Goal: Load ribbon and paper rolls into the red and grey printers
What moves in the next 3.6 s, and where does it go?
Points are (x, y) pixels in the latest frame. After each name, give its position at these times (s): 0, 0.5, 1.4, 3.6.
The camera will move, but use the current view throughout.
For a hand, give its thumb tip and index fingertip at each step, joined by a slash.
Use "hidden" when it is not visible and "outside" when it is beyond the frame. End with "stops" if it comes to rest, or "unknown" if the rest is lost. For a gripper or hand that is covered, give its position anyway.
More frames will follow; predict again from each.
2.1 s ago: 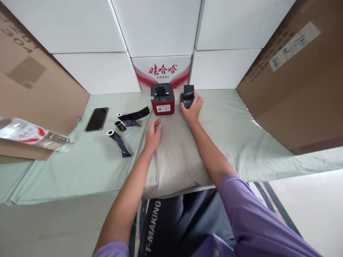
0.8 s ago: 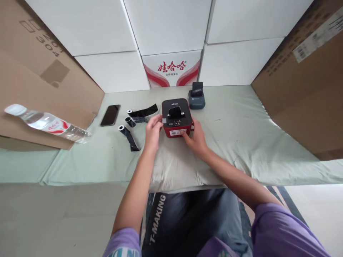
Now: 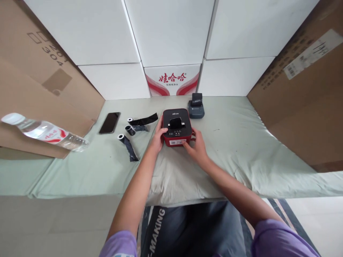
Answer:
right hand: (181, 140)/(189, 128) (181, 140)/(189, 128) (181, 140)/(189, 128) (172, 112)/(168, 101)

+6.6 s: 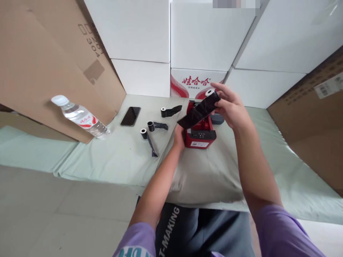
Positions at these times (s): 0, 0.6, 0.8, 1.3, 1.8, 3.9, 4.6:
black roll with white core: (206, 104) (206, 108) (206, 120) (199, 128) (204, 125) (241, 137) hidden
right hand: (210, 100)/(207, 87) (204, 117)/(202, 108) (202, 123)/(200, 120) (205, 125)/(199, 126) (202, 125)/(196, 125) (213, 101)/(209, 101) (204, 122)/(202, 113)

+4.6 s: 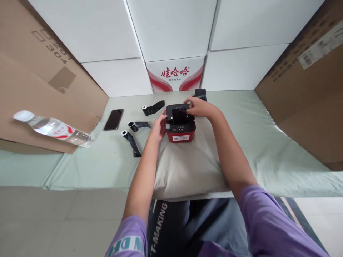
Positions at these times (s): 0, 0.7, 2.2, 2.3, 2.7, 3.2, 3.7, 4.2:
red and black printer: (180, 124) (180, 123) (177, 102) stops
small grey printer: (200, 96) (200, 96) (200, 96) (197, 96) (198, 100) (192, 121) (197, 124) (195, 123)
right hand: (184, 114)/(182, 105) (187, 111)/(184, 107) (182, 105)/(190, 93) (191, 103)/(200, 91) (193, 112)/(208, 98) (185, 135)/(202, 117) (182, 139)/(199, 117) (183, 138)/(199, 117)

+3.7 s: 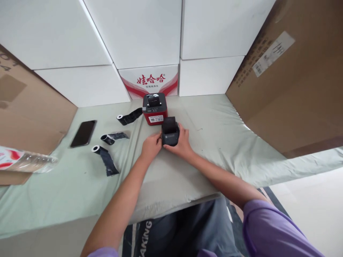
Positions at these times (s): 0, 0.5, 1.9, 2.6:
right hand: (164, 146)/(178, 122) (164, 146)/(178, 123) (174, 121)/(180, 130) (174, 124)/(172, 117)

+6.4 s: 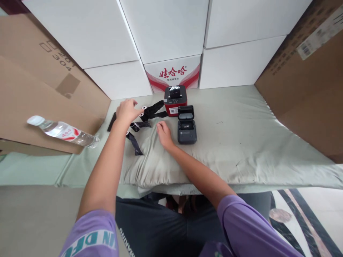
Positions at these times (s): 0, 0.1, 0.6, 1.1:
black roll with crinkled tail: (130, 136) (130, 136) (123, 137) (127, 133)
left hand: (143, 112)/(138, 107) (139, 113)/(135, 108) (130, 130)/(128, 125) (131, 137)/(131, 129)

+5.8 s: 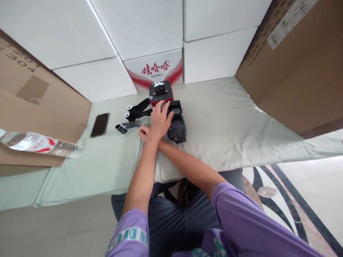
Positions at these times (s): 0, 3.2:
left hand: (173, 111)/(171, 102) (177, 140)/(173, 110)

